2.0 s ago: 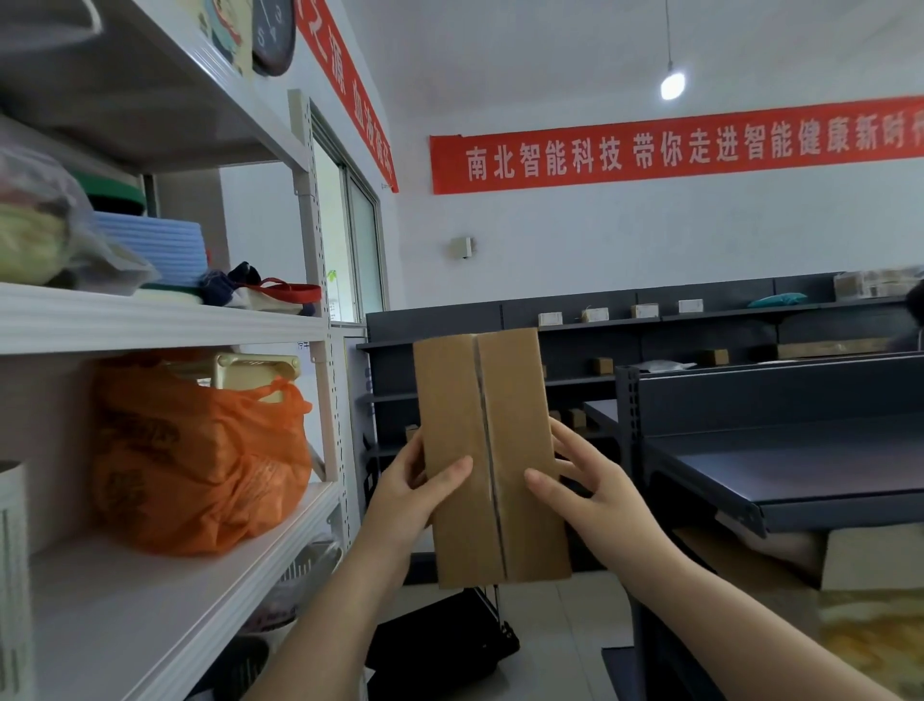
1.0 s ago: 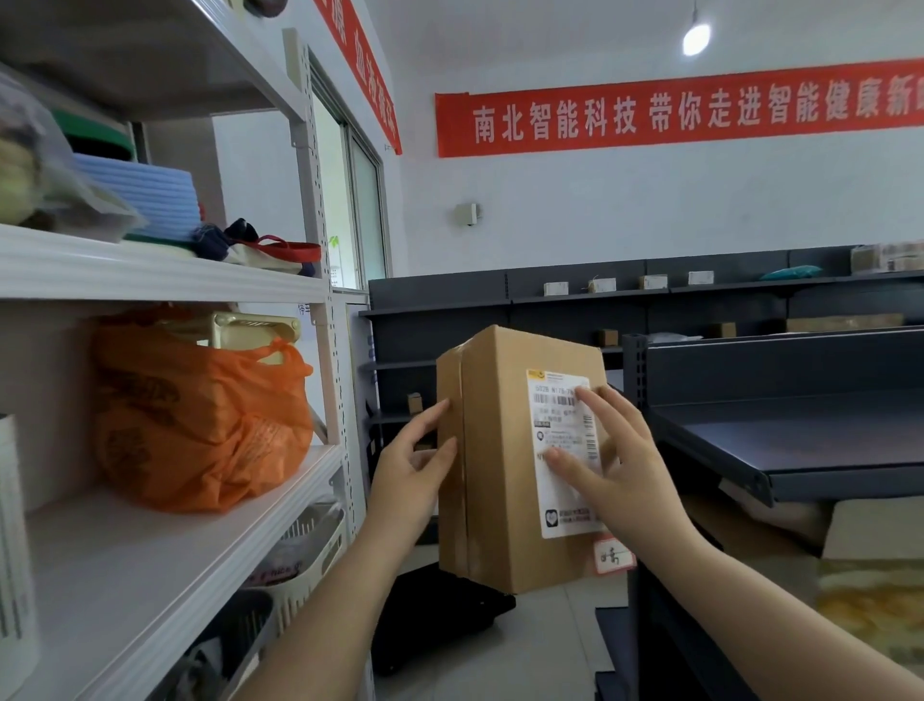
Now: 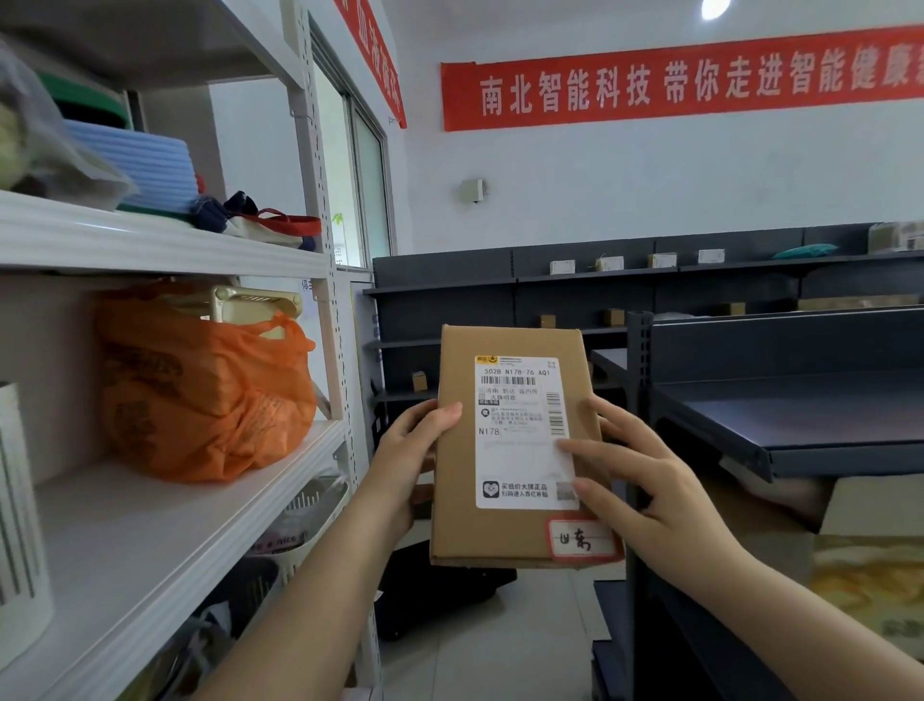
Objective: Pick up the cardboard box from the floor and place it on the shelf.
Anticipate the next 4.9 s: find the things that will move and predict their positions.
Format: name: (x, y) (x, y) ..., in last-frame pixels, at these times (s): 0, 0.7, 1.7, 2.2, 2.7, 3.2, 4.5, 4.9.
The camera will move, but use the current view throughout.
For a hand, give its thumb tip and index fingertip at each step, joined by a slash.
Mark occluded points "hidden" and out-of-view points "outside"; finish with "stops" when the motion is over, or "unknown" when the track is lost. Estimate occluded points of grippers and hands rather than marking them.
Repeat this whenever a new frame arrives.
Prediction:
plain brown cardboard box with shipping label: (523, 445) (551, 463) (775, 522) (899, 585) outside outside hidden hidden
left hand: (457, 405)/(456, 403) (484, 418)/(505, 434) (690, 446)/(694, 459) (779, 490)/(805, 511) outside outside unknown
right hand: (563, 488)/(552, 447) (625, 499)/(612, 442) (872, 544)/(878, 507) outside outside unknown

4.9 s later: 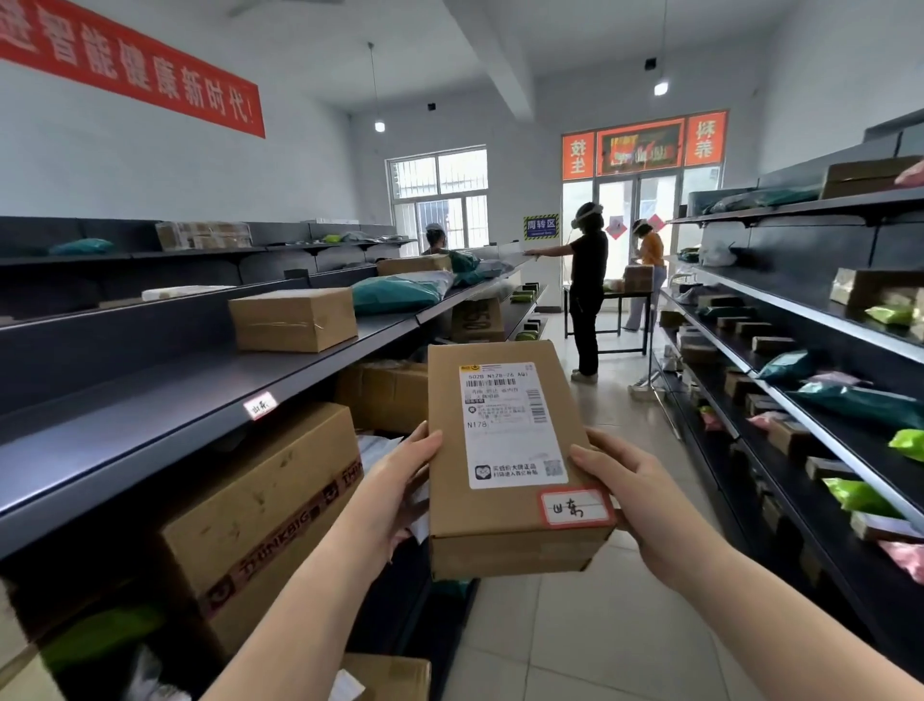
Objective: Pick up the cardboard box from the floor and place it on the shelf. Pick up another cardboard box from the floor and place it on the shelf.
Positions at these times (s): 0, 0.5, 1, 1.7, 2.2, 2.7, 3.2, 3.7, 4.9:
plain brown cardboard box with shipping label: (514, 458) (485, 408) (449, 366) (346, 336) (267, 327) (237, 345) (208, 343) (191, 342) (255, 308)
left hand: (446, 431)/(445, 423) (434, 391)/(421, 382) (414, 358)/(398, 351) (298, 309)/(289, 317) (200, 296)/(212, 317) (165, 323)/(178, 344) (140, 323)/(148, 344) (122, 320)/(131, 345) (57, 378)/(62, 341)
right hand: (567, 445)/(562, 419) (524, 389)/(527, 374) (484, 343)/(486, 332) (369, 304)/(352, 303) (279, 291)/(274, 306) (239, 309)/(243, 326) (212, 310)/(217, 326) (195, 311)/(200, 327) (163, 358)/(161, 307)

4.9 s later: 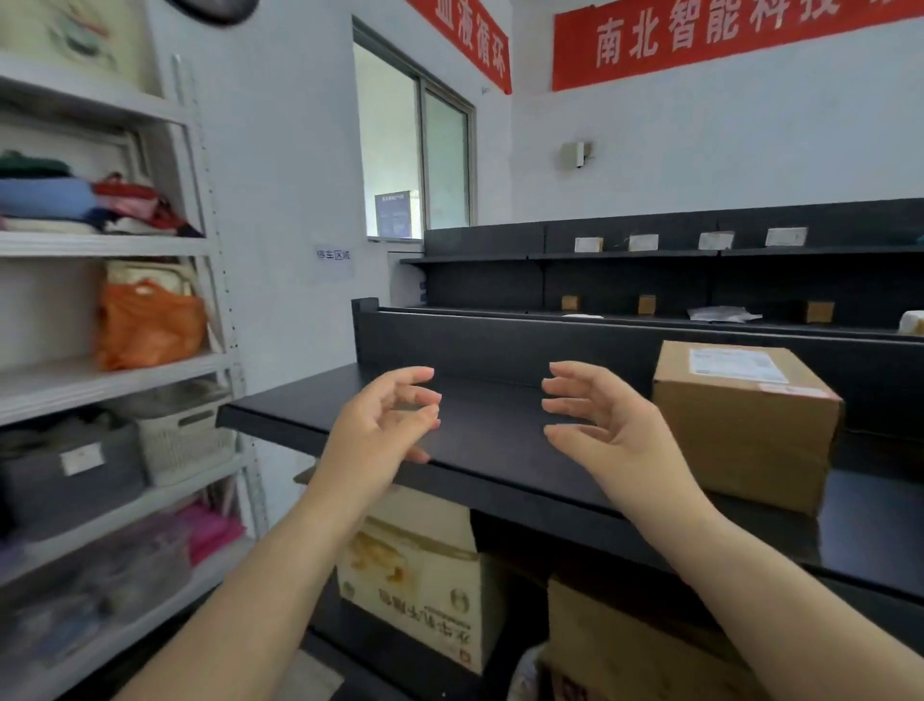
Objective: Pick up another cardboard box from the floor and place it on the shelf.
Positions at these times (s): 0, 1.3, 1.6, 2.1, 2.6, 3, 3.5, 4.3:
left hand: (430, 402)/(439, 373) outside outside outside outside outside outside (43, 503)/(57, 493)
right hand: (545, 427)/(546, 368) (11, 602)/(12, 556) (30, 560)/(28, 527) (49, 530)/(51, 503) (2, 543)/(16, 519) outside/(2, 531) (24, 547)/(45, 531) (83, 522)/(107, 511)

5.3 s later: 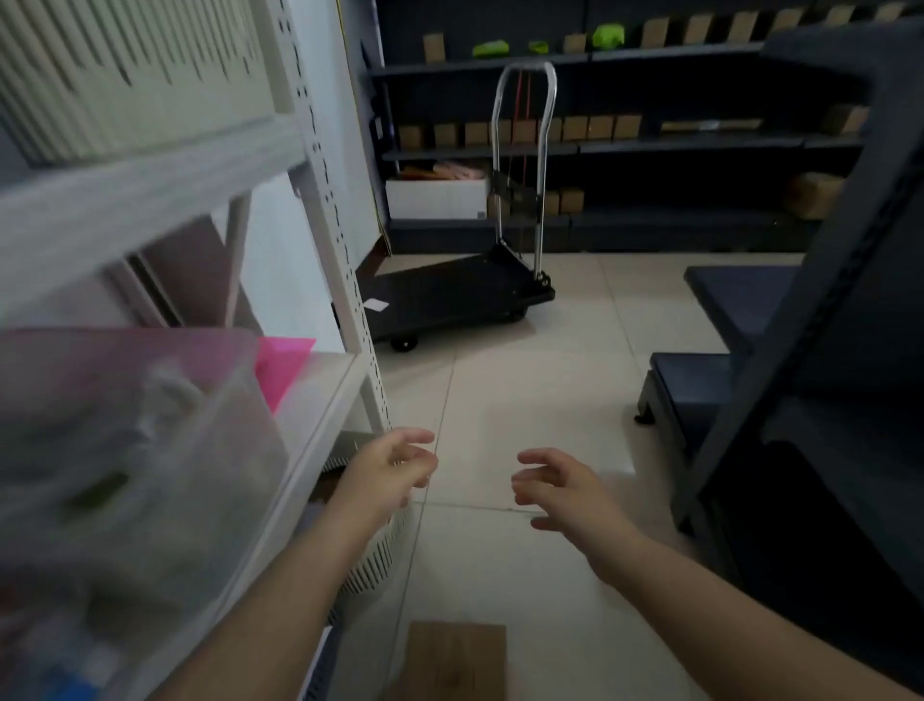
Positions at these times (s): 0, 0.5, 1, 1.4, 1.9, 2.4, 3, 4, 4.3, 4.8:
cardboard box with LED bulb print: (453, 665) (453, 665) (452, 696) (478, 661) (514, 558) (574, 424) outside hidden hidden hidden
left hand: (435, 457)/(441, 438) (429, 613)/(424, 589) (431, 697)/(426, 685) (453, 671)/(446, 650) (479, 574)/(477, 553) (532, 415)/(536, 389) unknown
right hand: (513, 481)/(511, 457) (504, 617)/(507, 593) outside/(499, 679) (506, 679)/(516, 646) (550, 585)/(561, 545) (631, 444)/(656, 389) unknown

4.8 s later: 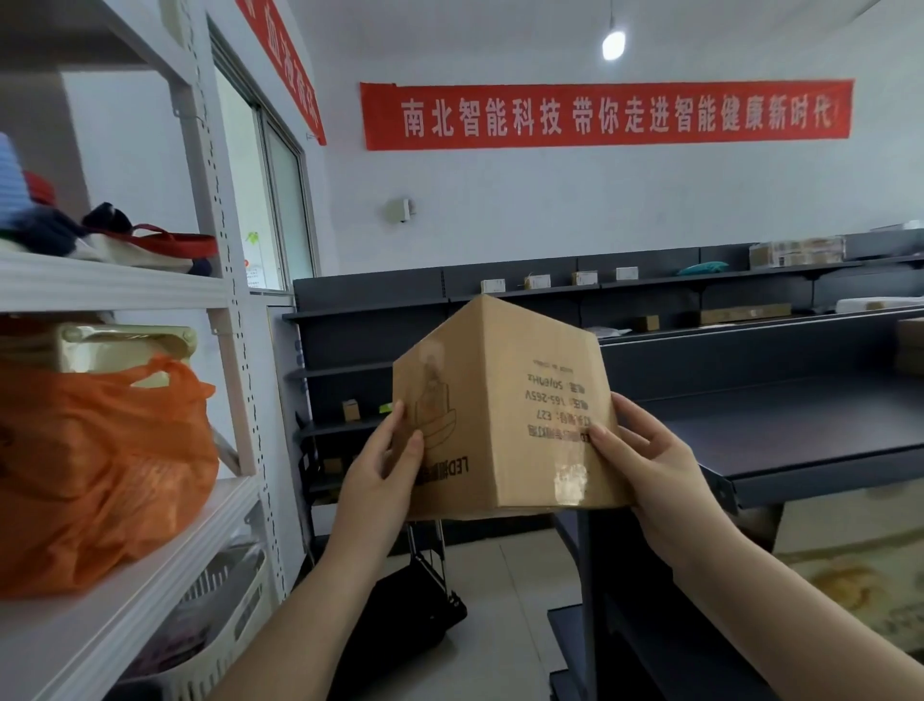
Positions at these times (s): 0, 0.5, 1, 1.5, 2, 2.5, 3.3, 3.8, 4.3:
cardboard box with LED bulb print: (508, 412) (528, 429) (527, 432) (509, 433) (532, 443) (544, 457) (618, 470) (817, 523) outside
left hand: (423, 427)/(403, 387) (476, 450)/(456, 405) (452, 469)/(454, 426) (425, 458)/(425, 416) (432, 449)/(421, 399) (431, 449)/(453, 436) (554, 560)/(519, 439) (706, 540)/(676, 461) outside/(897, 496)
right hand: (591, 437)/(593, 389) (594, 452)/(596, 389) (619, 412)/(581, 402) (595, 431)/(582, 426) (581, 446)/(601, 416) (587, 461)/(617, 430) (668, 476)/(687, 430) (894, 540)/outside outside

